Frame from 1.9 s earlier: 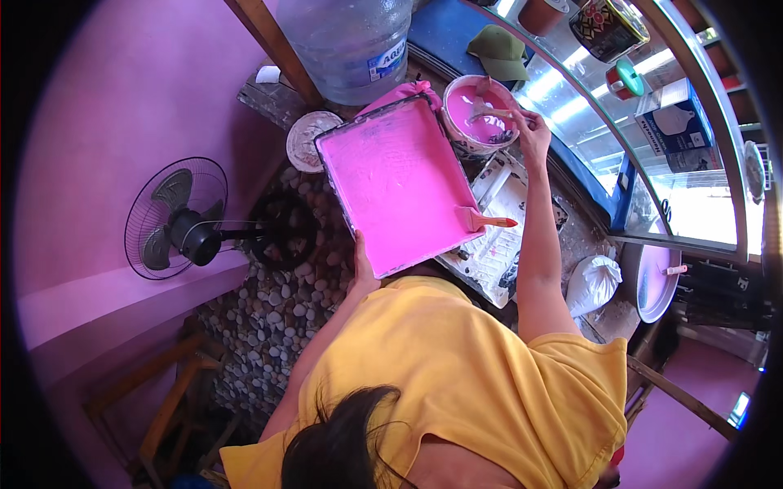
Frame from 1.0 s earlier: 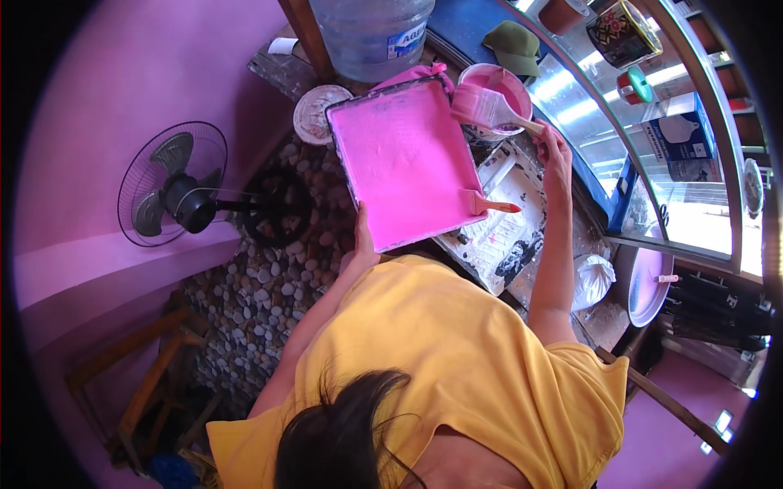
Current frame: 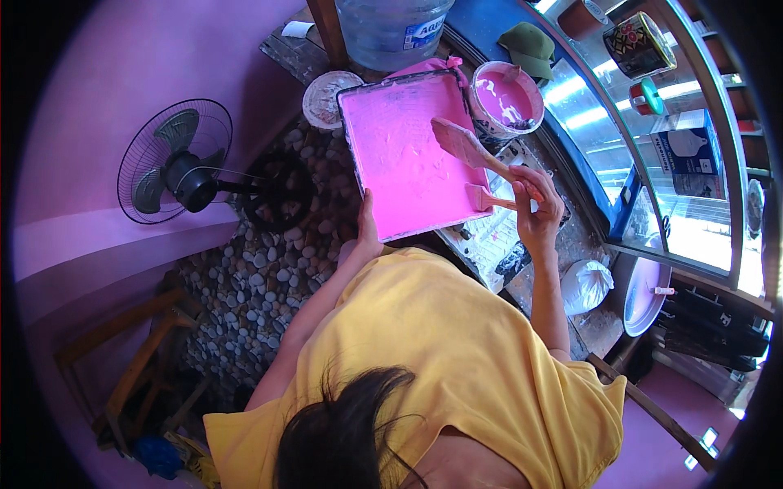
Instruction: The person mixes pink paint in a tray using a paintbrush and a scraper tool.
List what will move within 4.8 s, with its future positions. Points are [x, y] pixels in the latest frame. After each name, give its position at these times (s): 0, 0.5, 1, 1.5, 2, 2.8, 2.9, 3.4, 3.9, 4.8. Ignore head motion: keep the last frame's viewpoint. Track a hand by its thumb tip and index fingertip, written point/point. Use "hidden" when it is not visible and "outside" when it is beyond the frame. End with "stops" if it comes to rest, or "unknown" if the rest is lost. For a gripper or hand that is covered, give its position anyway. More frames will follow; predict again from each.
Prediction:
large wooden-handled paintbrush: [475, 152] [478, 150] [482, 147] [480, 147] [484, 146] [489, 147] [489, 146] [493, 147] [517, 100] [515, 113]
right hand: [515, 181]/[515, 167] [519, 178]/[518, 165] [519, 175]/[521, 162] [519, 174]/[520, 162] [522, 173]/[523, 162] [529, 167]/[526, 158] [529, 166]/[528, 158] [543, 153]/[533, 149] [554, 101]/[548, 104] [566, 132]/[554, 125]

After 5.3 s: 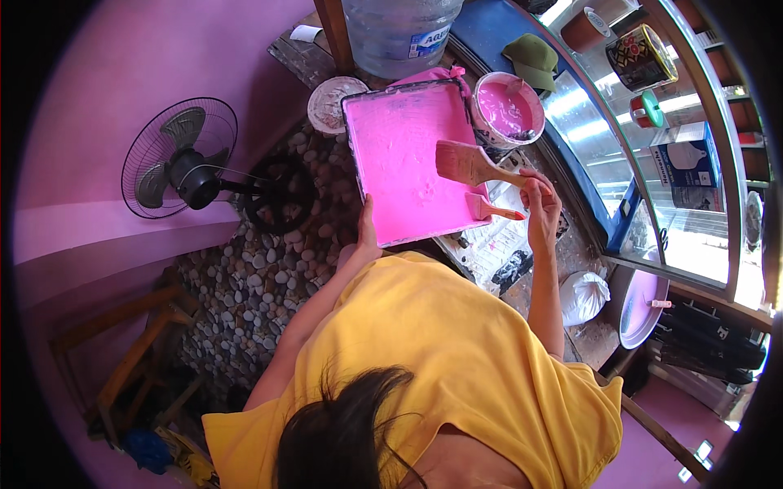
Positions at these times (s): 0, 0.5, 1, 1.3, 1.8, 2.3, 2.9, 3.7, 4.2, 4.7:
large wooden-handled paintbrush: [480, 167] [476, 181] [478, 179] [486, 173] [526, 112] [517, 115] [515, 118] [492, 157] stops
right hand: [533, 180]/[521, 173] [527, 201]/[519, 192] [528, 198]/[522, 190] [543, 185]/[533, 180] [565, 128]/[555, 125] [538, 116]/[537, 118] [562, 136]/[550, 131] [544, 178]/[535, 170] [546, 187]/[542, 177] [544, 179]/[538, 171]

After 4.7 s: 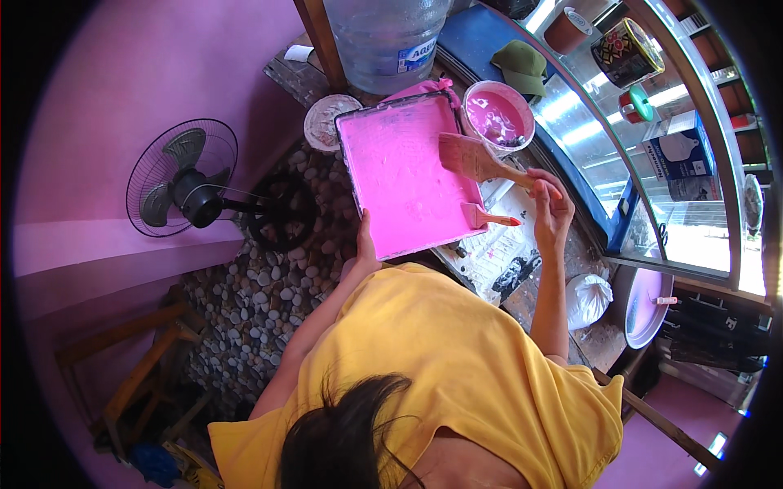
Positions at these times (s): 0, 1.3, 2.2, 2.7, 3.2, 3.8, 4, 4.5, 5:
large wooden-handled paintbrush: [486, 164] [521, 118] [450, 181] [446, 171] [429, 202] [420, 189] [413, 213] [447, 195] [459, 185]
right hand: [534, 183]/[527, 176] [571, 138]/[558, 134] [483, 183]/[482, 172] [449, 197]/[446, 187] [454, 201]/[453, 194] [424, 214]/[424, 202] [421, 239]/[419, 228] [473, 206]/[474, 196] [497, 181]/[494, 177]

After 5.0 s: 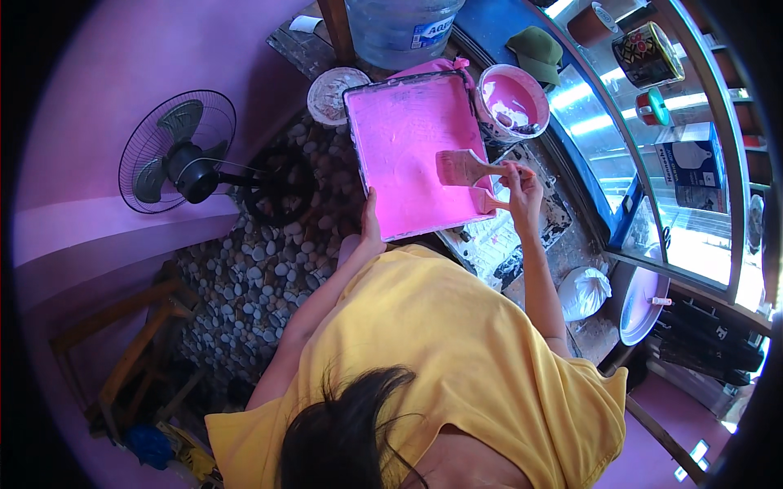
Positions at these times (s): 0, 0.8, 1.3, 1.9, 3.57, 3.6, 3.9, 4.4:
large wooden-handled paintbrush: [471, 169] [433, 151] [440, 99] [442, 84] stops
black-handled metal scraper: [524, 130] [524, 130] [517, 128] [511, 127] [484, 193] [483, 195] [482, 206] [437, 201]
right hand: [509, 167]/[505, 163] [440, 150]/[438, 143] [452, 63]/[453, 67] [520, 128]/[532, 123] [502, 196]/[510, 189] [496, 200]/[504, 194] [496, 202]/[504, 200] [462, 192]/[467, 190]

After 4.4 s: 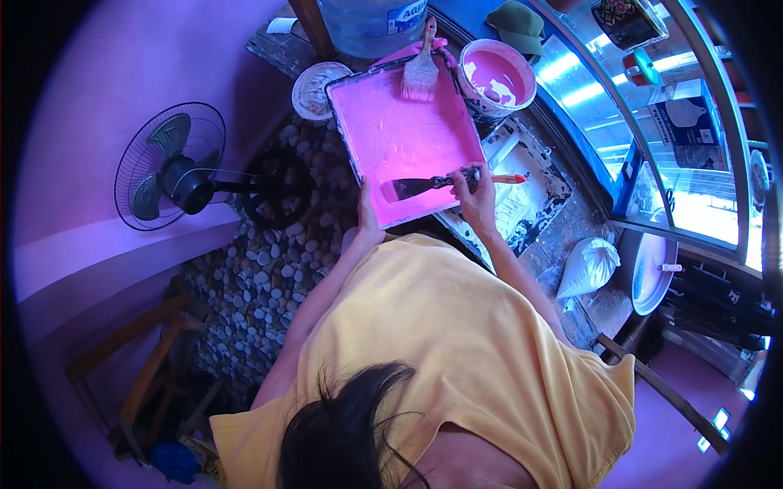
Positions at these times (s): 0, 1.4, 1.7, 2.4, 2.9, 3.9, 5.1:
black-handled metal scraper: [432, 183] [437, 188] [442, 192] [478, 176] [437, 190] [427, 149] [462, 176]
right hand: [456, 172]/[461, 169] [457, 176]/[465, 175] [453, 185]/[464, 176] [494, 169]/[504, 168] [454, 177]/[463, 176] [447, 134]/[454, 133] [466, 180]/[475, 172]

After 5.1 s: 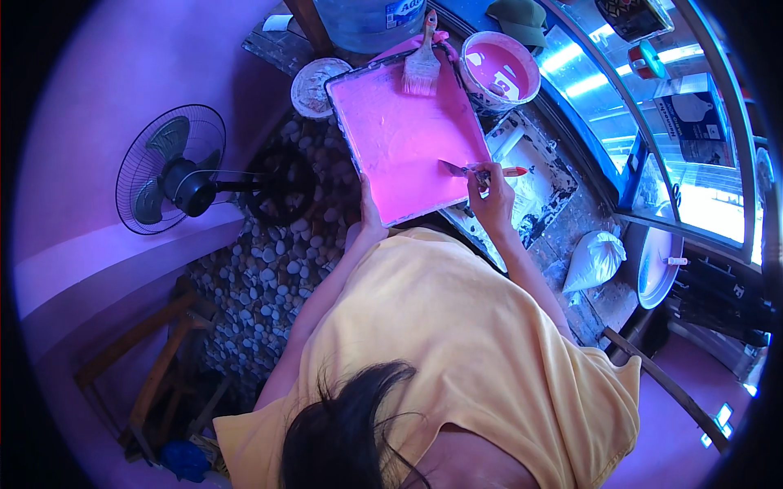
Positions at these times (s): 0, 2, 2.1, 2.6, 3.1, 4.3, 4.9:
black-handled metal scraper: [466, 172] [469, 180] [465, 180] [442, 185] [477, 181] [437, 173] [439, 188]
right hand: [471, 177]/[480, 168] [475, 186]/[482, 178] [470, 187]/[477, 180] [447, 189]/[455, 180] [488, 173]/[498, 171] [447, 163]/[456, 161] [443, 184]/[452, 175]

